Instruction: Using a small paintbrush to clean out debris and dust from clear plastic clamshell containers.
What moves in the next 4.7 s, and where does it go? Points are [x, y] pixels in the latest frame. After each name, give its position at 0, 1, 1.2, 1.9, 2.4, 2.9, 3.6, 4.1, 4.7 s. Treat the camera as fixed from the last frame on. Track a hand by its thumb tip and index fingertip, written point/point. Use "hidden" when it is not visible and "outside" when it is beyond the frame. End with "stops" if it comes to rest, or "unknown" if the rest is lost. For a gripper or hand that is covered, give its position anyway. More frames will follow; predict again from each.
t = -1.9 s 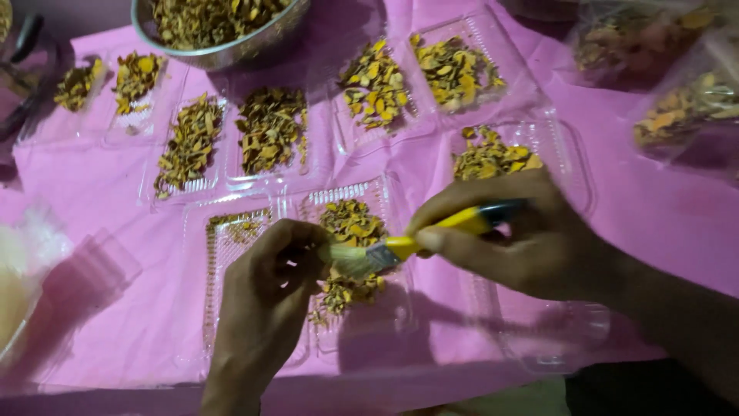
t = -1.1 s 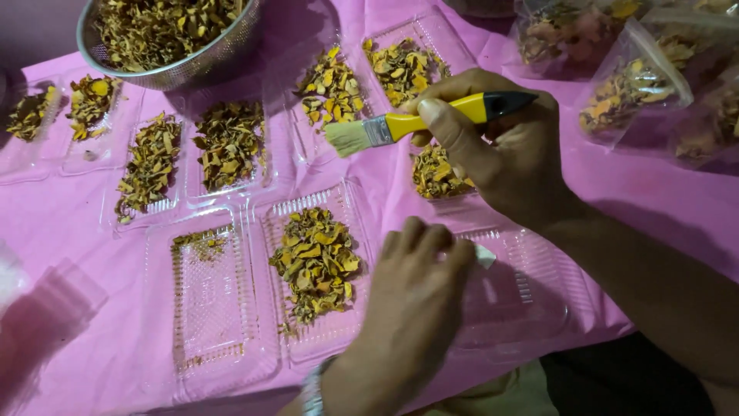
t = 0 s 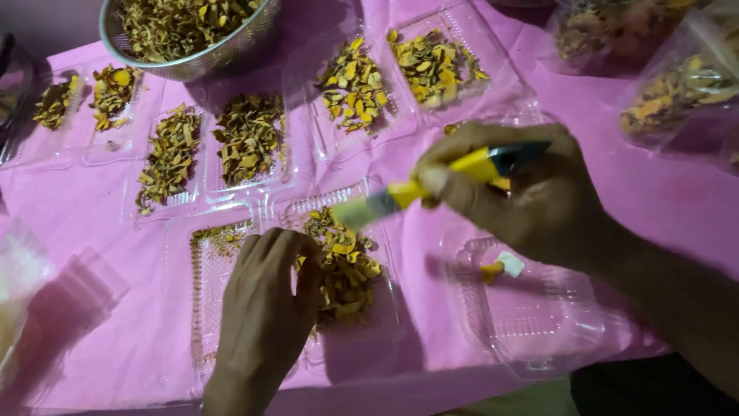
yellow paintbrush with black tip: [441, 183] [485, 120] [474, 141] [418, 238] [414, 227] [435, 201] [471, 151] [455, 171] [422, 227]
rectangular turmeric slice: [303, 262] [502, 268] [510, 290] stops
tapered turmeric slice: hidden hidden hidden hidden [306, 258] [327, 254] [527, 275] stops
left hand: [319, 259]/[315, 261] [456, 263]/[468, 244] [346, 267]/[351, 253] [330, 281]/[326, 270] [317, 283]/[315, 270] [337, 274]/[332, 271] [358, 269]/[366, 242] [361, 277]/[359, 263] [322, 260]/[327, 245]
right hand: [434, 184]/[423, 182] [472, 98]/[460, 110] [463, 126]/[451, 128] [407, 255]/[390, 241] [408, 244]/[387, 229] [429, 208]/[415, 206] [450, 140]/[445, 138] [433, 167]/[427, 165] [408, 240]/[395, 236]

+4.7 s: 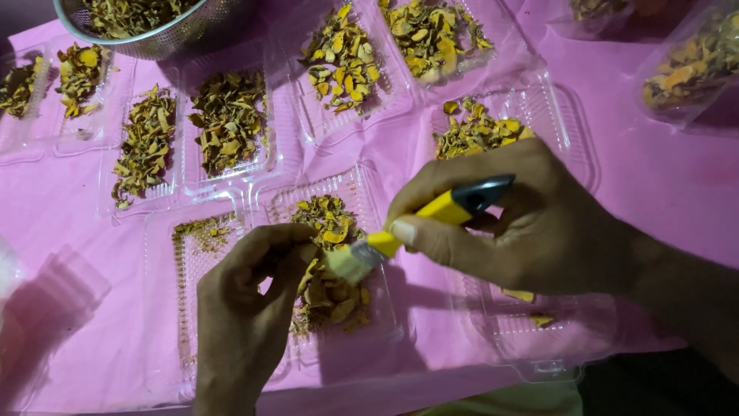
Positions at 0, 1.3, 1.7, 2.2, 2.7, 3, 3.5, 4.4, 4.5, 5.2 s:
yellow paintbrush with black tip: [418, 223] [456, 158] [421, 225] [419, 228] [452, 165] [487, 113] [471, 136] [414, 218] [422, 194] [489, 114]
small oval turmeric slice: [312, 254] [467, 261] stops
broad flat turmeric slice: hidden hidden [314, 249] [315, 244] [347, 248] [519, 280] stops
oblong turmeric slice: hidden hidden hidden hidden hidden hidden hidden [313, 242] [318, 245] [537, 296]
left hand: [313, 255]/[318, 238] [348, 268]/[345, 264] [306, 253]/[300, 247] [307, 249]/[301, 244] [342, 255]/[337, 245] [467, 272]/[474, 245] [337, 261]/[336, 218] [308, 247]/[319, 231] [321, 250]/[326, 231] [317, 241]/[313, 207]
right hand: [403, 239]/[389, 234] [434, 158]/[425, 154] [403, 237]/[393, 234] [400, 237]/[390, 229] [438, 168]/[435, 168] [468, 89]/[455, 95] [444, 123]/[438, 132] [397, 227]/[385, 226] [412, 201]/[397, 195] [471, 93]/[457, 96]

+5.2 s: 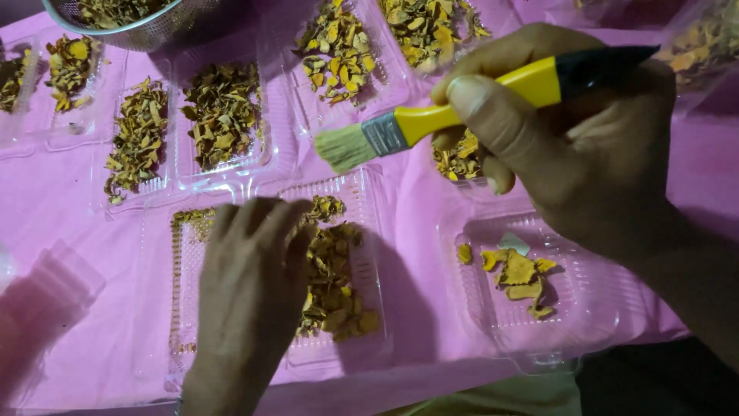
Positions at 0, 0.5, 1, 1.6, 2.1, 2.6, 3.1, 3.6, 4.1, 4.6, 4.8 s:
yellow paintbrush with black tip: [485, 102] [466, 130] [414, 181] [485, 93] [482, 111] [469, 132] [463, 138] [453, 149] [422, 213] [484, 94] [486, 95]
small dried turmeric slice: hidden hidden [308, 242] [391, 255] [491, 271] [491, 271] [491, 271] [491, 271] hidden hidden hidden
round bright turmeric slice: hidden hidden hidden hidden hidden hidden [319, 279] [314, 284] [298, 257] [430, 262] [472, 244]
left hand: [312, 235]/[307, 201] [327, 254]/[326, 248] [311, 244]/[310, 240] [482, 261]/[472, 256] [310, 317]/[309, 263] [314, 303]/[316, 280] [297, 284]/[295, 264] [309, 296]/[310, 280] [295, 261]/[294, 251] [417, 254]/[420, 242] [377, 247]/[380, 210]
right hand: [466, 80]/[452, 83] [434, 124]/[427, 125] [402, 201]/[385, 199] [466, 64]/[453, 78] [451, 97]/[447, 107] [437, 128]/[430, 124] [433, 136]/[427, 131] [426, 149]/[420, 142] [404, 227]/[389, 225] [464, 73]/[452, 79] [465, 77]/[455, 80]

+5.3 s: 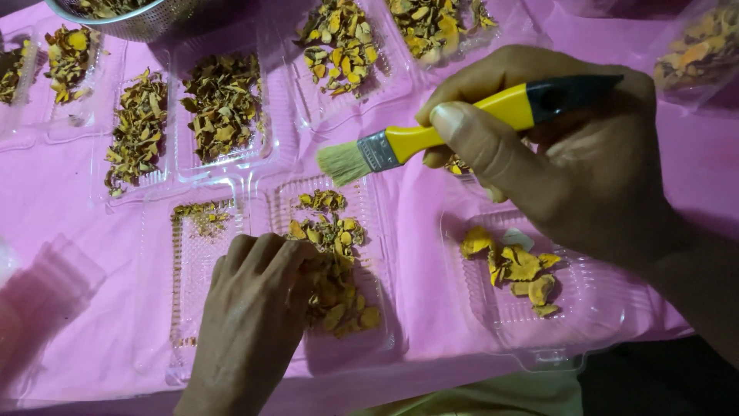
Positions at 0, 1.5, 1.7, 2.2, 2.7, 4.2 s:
yellow paintbrush with black tip: [469, 122] [461, 123] [457, 131] [396, 221] [485, 81] [432, 167]
long dark turmeric slice: hidden hidden hidden [301, 272] [369, 252] [471, 277]
left hand: [309, 280]/[309, 256] [306, 292]/[303, 262] [306, 288]/[305, 277] [305, 275]/[306, 264] [369, 267]/[373, 258] [294, 253]/[305, 236]
right hand: [442, 110]/[434, 114] [437, 111]/[431, 113] [436, 119]/[427, 120] [395, 241]/[374, 236] [470, 60]/[452, 71] [420, 169]/[409, 173]

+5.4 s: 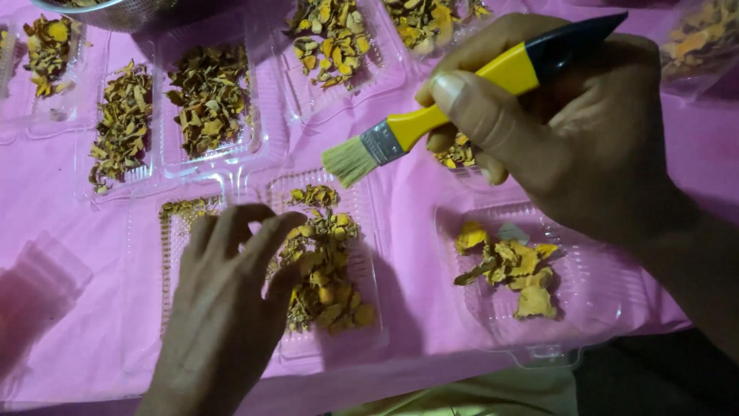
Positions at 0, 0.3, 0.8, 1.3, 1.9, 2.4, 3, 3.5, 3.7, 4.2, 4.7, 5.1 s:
yellow paintbrush with black tip: [473, 95] [462, 106] [461, 123] [426, 164] [421, 171] [405, 196] [396, 216] [458, 113] [466, 95] [451, 118] [403, 209] [472, 74]
brownish turmeric slice: hidden hidden hidden [306, 248] [300, 243] [300, 252] [294, 242] [323, 252] [372, 247] [507, 233] stops
orange oval turmeric slice: hidden hidden hidden hidden hidden hidden [302, 271] [302, 271] [302, 271] [302, 271] [306, 253] [423, 262]
left hand: [306, 268]/[304, 216] [335, 298]/[319, 227] [333, 305]/[328, 264] [312, 266]/[310, 247] [309, 263]/[306, 247] [300, 264]/[299, 239] [293, 256]/[293, 252] [333, 261]/[333, 254] [456, 260]/[457, 250] [303, 292]/[296, 247] [305, 273]/[304, 239] [432, 280]/[429, 240]
right hand: [445, 81]/[439, 84] [433, 97]/[427, 101] [425, 115]/[420, 116] [402, 171]/[392, 171] [403, 180]/[390, 177] [384, 204]/[373, 204] [385, 228]/[369, 225] [436, 99]/[427, 103] [442, 72]/[431, 81] [425, 106]/[417, 107] [395, 216]/[380, 221] [468, 43]/[445, 63]

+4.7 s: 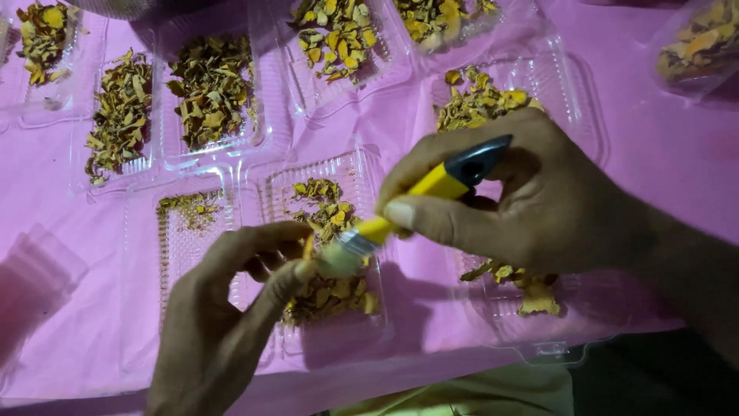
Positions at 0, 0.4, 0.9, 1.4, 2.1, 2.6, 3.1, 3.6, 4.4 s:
yellow paintbrush with black tip: [413, 203] [487, 65] [474, 91] [423, 187] [433, 160] [491, 69] [491, 87] [491, 90] [483, 98]
orange oval turmeric slice: [309, 247] [431, 258] [498, 292] stops
thin dried turmeric slice: hidden hidden hidden [319, 251] [307, 245] [394, 247] [508, 250] stops
left hand: [309, 268]/[308, 233] [439, 276]/[437, 235] [338, 289]/[340, 235] [316, 270]/[316, 244] [314, 265]/[309, 242] [495, 269]/[501, 230] [350, 306]/[341, 264] [363, 296]/[362, 285] [371, 299]/[362, 285]
right hand: [405, 210]/[390, 215] [485, 33]/[458, 54] [452, 71]/[436, 77] [415, 197]/[407, 206] [422, 161]/[406, 160] [479, 40]/[458, 49] [473, 66]/[456, 70] [459, 99]/[444, 102] [442, 148]/[426, 149]

